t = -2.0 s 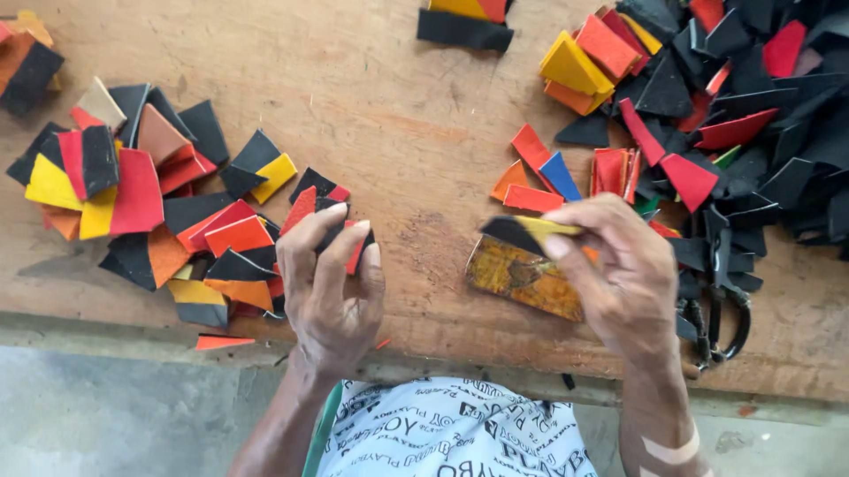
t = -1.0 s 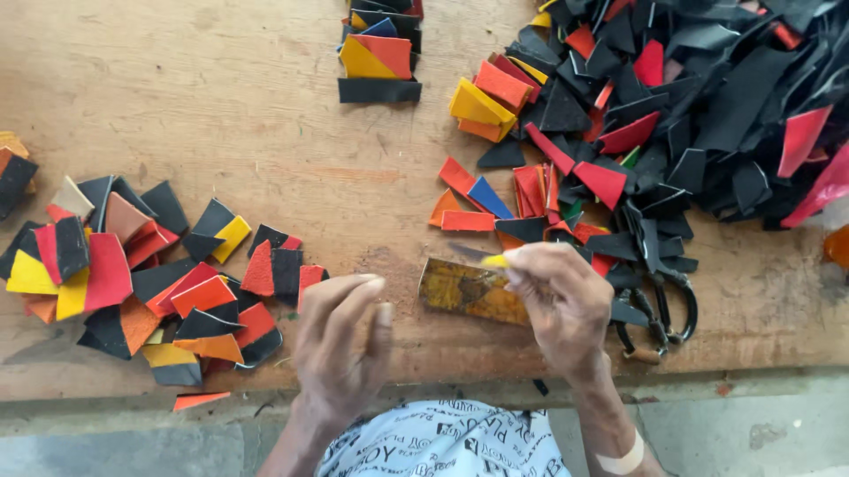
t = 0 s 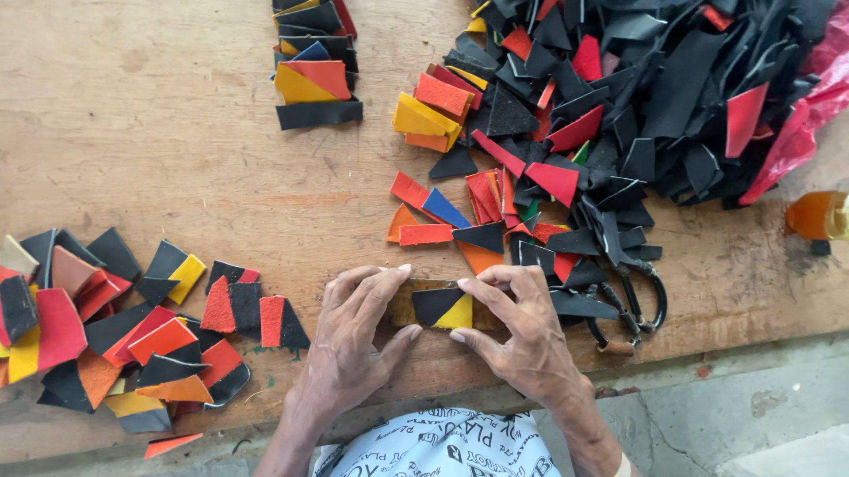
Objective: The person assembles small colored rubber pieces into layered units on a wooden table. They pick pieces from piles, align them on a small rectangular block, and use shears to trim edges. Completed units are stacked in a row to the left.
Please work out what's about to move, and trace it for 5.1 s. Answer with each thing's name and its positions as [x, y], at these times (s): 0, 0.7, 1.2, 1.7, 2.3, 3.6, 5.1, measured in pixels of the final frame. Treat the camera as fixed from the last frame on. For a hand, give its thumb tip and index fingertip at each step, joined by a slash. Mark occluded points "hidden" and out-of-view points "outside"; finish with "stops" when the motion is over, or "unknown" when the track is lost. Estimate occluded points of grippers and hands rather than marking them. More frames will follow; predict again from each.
stained yellow-brown rectangular block: [447, 297] [447, 292] [469, 300] stops
left hand: [414, 332]/[405, 267] [393, 315]/[400, 262] [428, 345]/[421, 277] [446, 343]/[450, 290] [434, 318]/[426, 271] [426, 299]/[420, 267] [423, 296]/[420, 265]
right hand: [455, 338]/[463, 280] [456, 349]/[465, 284] [570, 286]/[581, 252] [665, 259]/[673, 240] [626, 272]/[645, 254] [645, 165]/[661, 158] [585, 168]/[616, 145]

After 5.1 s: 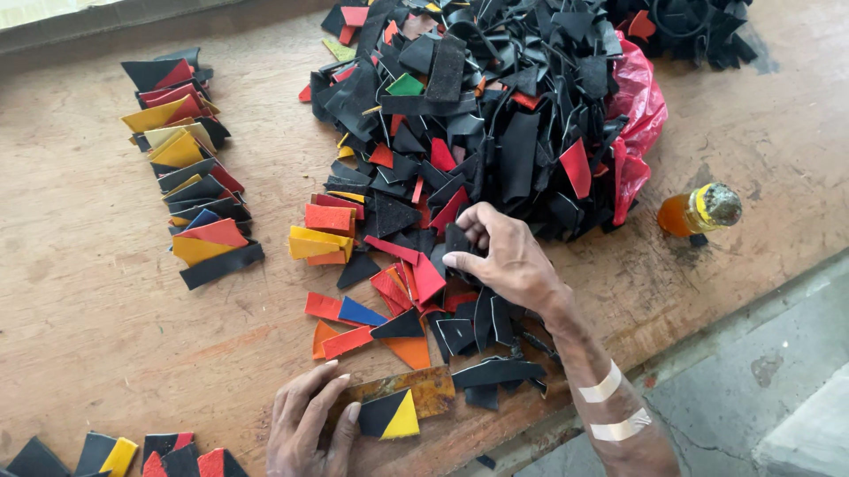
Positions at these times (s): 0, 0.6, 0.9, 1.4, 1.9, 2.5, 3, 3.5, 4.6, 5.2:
tapered black rubber strip: [458, 242] [495, 242] [499, 239] [387, 359] [377, 334] [392, 330] hidden hidden hidden hidden
wide black rubber scrap: hidden hidden hidden hidden hidden hidden hidden hidden [447, 205] [429, 220]
left hand: [355, 405]/[344, 377] [355, 405]/[343, 377] [351, 406]/[337, 376] [381, 374]/[366, 332] [336, 345]/[346, 335] [354, 351]/[353, 325] [349, 348]/[336, 318] [339, 344]/[332, 321] stops
right hand: [455, 253]/[471, 229] [498, 240]/[486, 225] [514, 219]/[491, 208] [417, 386]/[405, 388] [415, 341]/[417, 325] [432, 324]/[426, 310] [458, 229]/[451, 196] [469, 218]/[468, 201] [445, 221]/[458, 211] [488, 206]/[483, 164]

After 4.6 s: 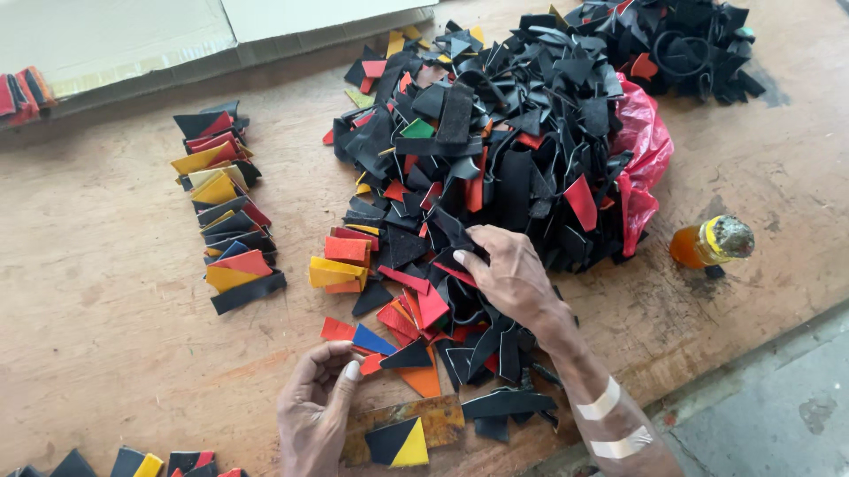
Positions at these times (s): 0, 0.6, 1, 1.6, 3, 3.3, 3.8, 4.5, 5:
long angled black rubber strip: hidden hidden hidden hidden hidden hidden hidden [483, 284] [406, 362]
wide black rubber scrap: [454, 235] [436, 249] [436, 249] [436, 249] hidden hidden hidden hidden hidden
left hand: [354, 365]/[347, 343] [355, 365]/[348, 343] [355, 365]/[348, 343] [355, 365]/[349, 344] [358, 369]/[353, 349] [361, 370]/[353, 350] [357, 372]/[351, 354] [374, 376]/[370, 346] [389, 385]/[386, 355]
right hand: [453, 250]/[467, 240] [496, 236]/[490, 196] [517, 225]/[528, 210] [519, 211]/[517, 195] [494, 323]/[482, 303] [512, 229]/[510, 201] [475, 140]/[489, 124] [483, 298]/[482, 263] [413, 355]/[402, 338]

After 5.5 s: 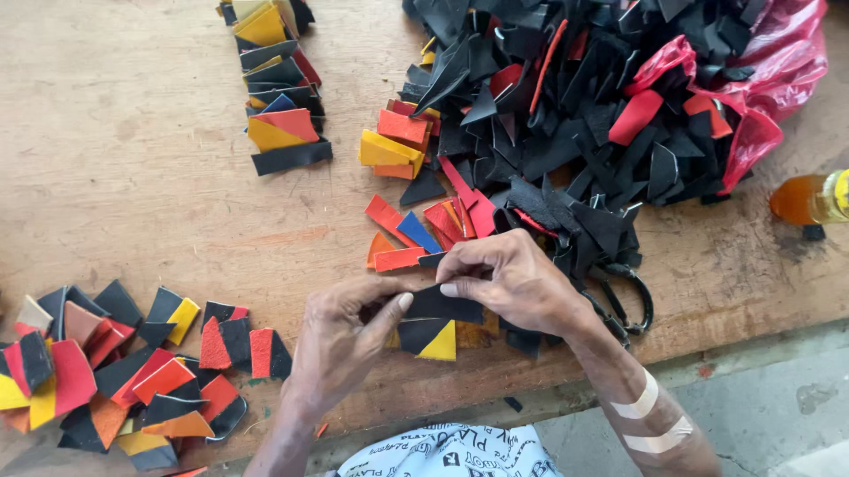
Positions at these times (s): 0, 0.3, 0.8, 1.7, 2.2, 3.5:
long angled black rubber strip: [442, 305] [428, 304] [420, 302] [439, 294] [475, 249] [531, 191]
red rectangular rubber piece: [634, 117] [634, 117] [634, 117] [634, 117] [634, 117] [440, 299]
left hand: [407, 301]/[408, 290] [383, 309]/[377, 281] [390, 351]/[366, 286] [383, 329]/[363, 281] [376, 299]/[365, 278] [413, 302]/[410, 283]
right hand: [446, 292]/[446, 283] [433, 294]/[432, 282] [426, 292]/[426, 277] [451, 279]/[459, 271] [503, 236]/[503, 223] [445, 299]/[439, 285]

